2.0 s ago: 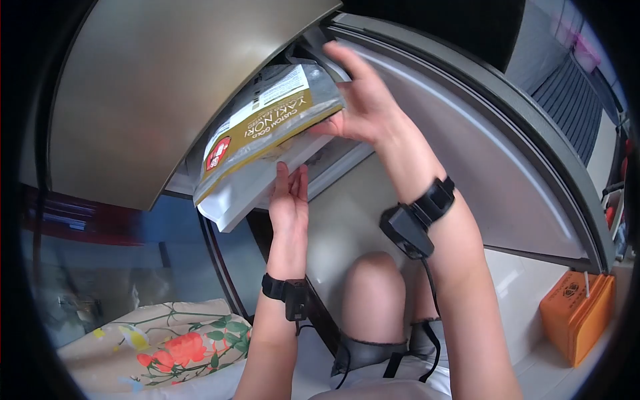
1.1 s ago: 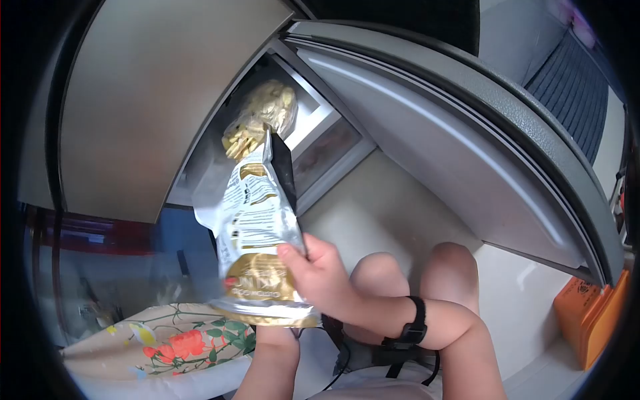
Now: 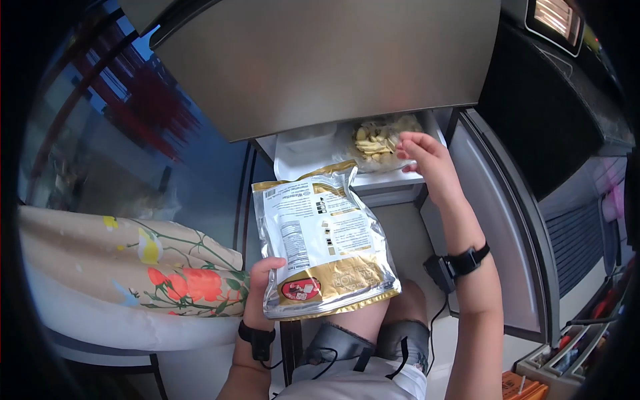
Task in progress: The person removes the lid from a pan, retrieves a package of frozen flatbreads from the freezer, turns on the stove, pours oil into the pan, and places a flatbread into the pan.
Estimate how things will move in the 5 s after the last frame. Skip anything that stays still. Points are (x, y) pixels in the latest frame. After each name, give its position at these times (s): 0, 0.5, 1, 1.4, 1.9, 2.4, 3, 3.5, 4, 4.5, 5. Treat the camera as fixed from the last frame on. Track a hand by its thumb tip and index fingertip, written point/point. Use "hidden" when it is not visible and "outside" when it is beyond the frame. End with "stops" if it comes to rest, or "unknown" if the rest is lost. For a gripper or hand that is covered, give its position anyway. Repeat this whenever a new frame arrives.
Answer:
gold and silver nori package: (320, 243) (326, 237) (327, 240) (326, 239) (325, 239) (322, 233) (324, 227) (318, 233) (340, 233) (346, 217) (307, 285)
green and white flatbread package: hidden hidden hidden hidden hidden hidden (404, 162) (412, 164) (436, 221) (445, 260) (427, 251)
left hand: (278, 258)/(299, 241) (280, 253)/(299, 240) (281, 257)/(298, 249) (280, 257)/(298, 248) (280, 257)/(298, 245) (277, 253)/(294, 238) (283, 253)/(302, 235) (271, 258)/(286, 236) (277, 229)/(298, 220) (291, 214)/(309, 207) (256, 304)/(256, 258)
right hand: (404, 141)/(400, 137) (422, 91)/(418, 86) (421, 95)/(417, 91) (426, 95)/(421, 90) (424, 86)/(420, 82) (426, 113)/(424, 108) (428, 188)/(420, 178) (449, 176)/(438, 175) (462, 250)/(461, 237) (475, 280)/(468, 269) (477, 265)/(468, 253)

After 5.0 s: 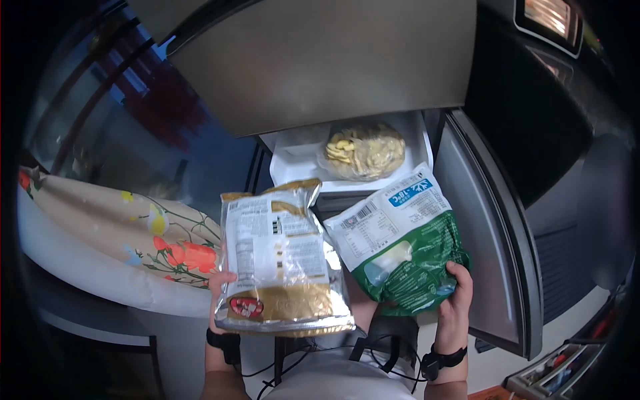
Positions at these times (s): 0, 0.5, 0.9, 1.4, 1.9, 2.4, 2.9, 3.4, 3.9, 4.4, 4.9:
gold and silver nori package: (280, 260) (270, 272) (278, 271) (271, 270) (314, 208) (361, 153) (342, 139) (355, 142) (363, 141) (379, 133) (360, 159)
green and white flatbread package: (398, 240) (315, 146) (297, 151) (301, 149) (426, 242) (400, 262) (417, 268) (423, 271) (422, 267) (418, 271) (420, 266)
white freezer drawer: (350, 187) (350, 187) (350, 187) (350, 187) (350, 187) (350, 187) (350, 187) (350, 187) (353, 191) (366, 167) (423, 164)
left hand: (233, 271)/(241, 234) (229, 289)/(250, 272) (239, 286)/(257, 272) (229, 282)/(248, 263) (263, 211)/(282, 208) (329, 153)/(342, 153) (359, 134)/(358, 134) (373, 180)/(374, 178) (359, 191)/(382, 148) (357, 157)/(372, 130) (315, 159)/(322, 153)
right hand: (449, 259)/(443, 246) (338, 144)/(342, 136) (309, 135)/(312, 136) (323, 149)/(321, 149) (457, 270)/(446, 261) (429, 281)/(415, 269) (437, 288)/(423, 277) (438, 290)/(427, 280) (432, 290)/(419, 278) stops

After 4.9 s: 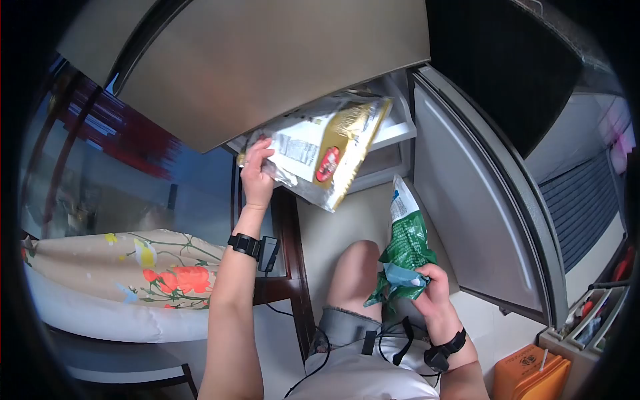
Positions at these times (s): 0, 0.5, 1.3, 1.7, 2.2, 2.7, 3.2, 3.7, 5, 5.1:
gold and silver nori package: (315, 145) (332, 150) (313, 150) (318, 150) (336, 138) (306, 141) (352, 170) (336, 165) (370, 111) (361, 109)
green and white flatbread package: (405, 245) (351, 208) (311, 200) (360, 191) (351, 174) (336, 164) (368, 230) (363, 230) (364, 163) (362, 166)
white freezer drawer: (385, 135) (385, 135) (385, 135) (385, 135) (385, 135) (385, 135) (284, 161) (257, 166) (304, 179) (304, 179)
left hand: (269, 158)/(272, 151) (281, 140)/(278, 137) (262, 141)/(262, 134) (276, 142)/(273, 122) (294, 139)/(273, 120) (284, 129)/(278, 113) (288, 164)/(280, 147) (275, 179)/(284, 170) (348, 137)/(336, 98) (344, 131)/(332, 95)
right hand: (419, 267)/(403, 257) (379, 148)/(363, 151) (331, 161)/(326, 164) (330, 167)/(326, 173) (360, 136)/(354, 135) (317, 146)/(315, 153) (383, 190)/(381, 179) (386, 190)/(375, 178) (369, 140)/(362, 141) (368, 164)/(364, 161)

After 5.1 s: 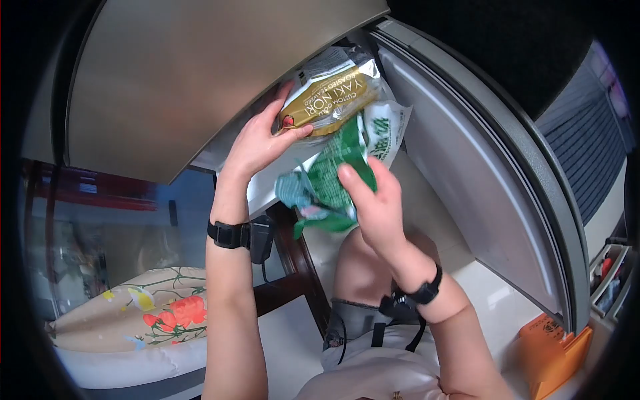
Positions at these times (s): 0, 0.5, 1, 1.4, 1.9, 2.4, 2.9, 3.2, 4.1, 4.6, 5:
gold and silver nori package: (328, 92) (307, 102) (301, 96) (296, 91) hidden hidden hidden hidden hidden hidden hidden
green and white flatbread package: (338, 168) (365, 216) (368, 228) (371, 225) (364, 238) (372, 261) (392, 230) (364, 232) (298, 381) (275, 367) (99, 378)
white freezer drawer: (300, 168) (312, 164) (298, 145) (298, 135) (285, 102) (272, 112) (272, 112) (272, 112) hidden hidden hidden
freezer door: (490, 175) (490, 175) (490, 175) (490, 175) (490, 175) (490, 175) (490, 175) (490, 175) (337, 182) (306, 153) (310, 151)
left hand: (311, 125)/(290, 82) (321, 175)/(292, 115) (298, 149)/(278, 95) (300, 140)/(291, 97) (292, 109)/(278, 76) (317, 341)/(327, 245) (370, 262)/(354, 234) (335, 252)/(323, 228) (225, 377)/(221, 364) (216, 362)/(222, 352) unknown
right hand: (346, 165)/(340, 161) (373, 217)/(368, 209) (376, 229)/(371, 224) (380, 226)/(376, 220) (374, 242)/(370, 234) (408, 237)/(383, 227) (436, 211)/(395, 203) (470, 276)/(445, 241) (255, 264)/(307, 229) (206, 172)/(240, 159) (132, 226)/(172, 217)

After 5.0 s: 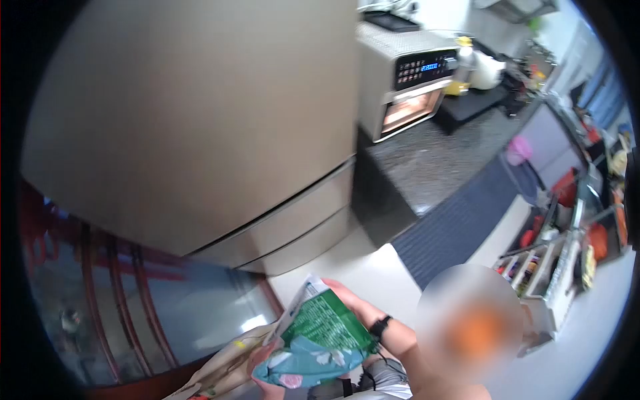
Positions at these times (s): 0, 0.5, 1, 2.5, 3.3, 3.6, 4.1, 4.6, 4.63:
green and white flatbread package: (315, 335) (538, 246) (580, 198) (532, 109) (514, 105) stops
left hand: (284, 357)/(274, 346) (525, 258)/(536, 245) (580, 183)/(572, 187) (543, 103)/(542, 101) (520, 102)/(517, 101) (526, 97)/(524, 95) (538, 88)/(537, 86) (535, 92)/(534, 90) (535, 92)/(533, 90)
right hand: (317, 282)/(309, 280) (545, 267)/(540, 252) (584, 202)/(583, 196) (535, 112)/(532, 111) (534, 109)/(531, 110) (545, 94)/(544, 94) (525, 93)/(525, 90) (520, 95)/(521, 93) (520, 96)/(521, 93)

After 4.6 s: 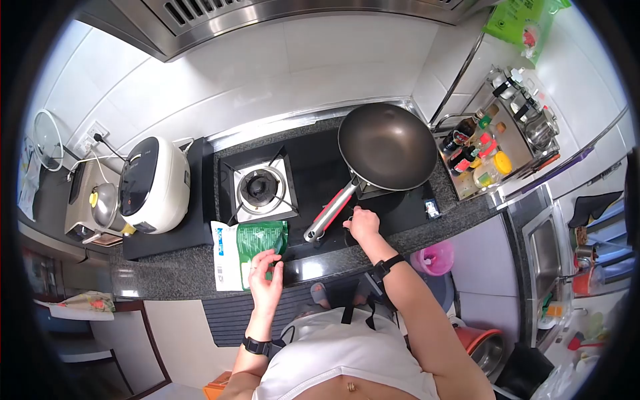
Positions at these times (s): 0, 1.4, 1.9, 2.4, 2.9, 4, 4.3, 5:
steel oil pot: (539, 130) (539, 130) (539, 130) (539, 130) (539, 130) (517, 146) (459, 192) (447, 148)
small red spout cap: hidden hidden hidden hidden hidden (504, 101) (443, 166) (340, 200)
stove knob: (352, 222) (352, 223) (351, 225) (351, 226) (366, 223) stops
right hand: (344, 222)/(357, 214) (349, 227)/(352, 215) (353, 230)/(349, 218) (352, 229)/(348, 219) (552, 148)/(560, 151) (551, 163)/(548, 181) (501, 194)/(502, 208) (478, 146)/(482, 159)

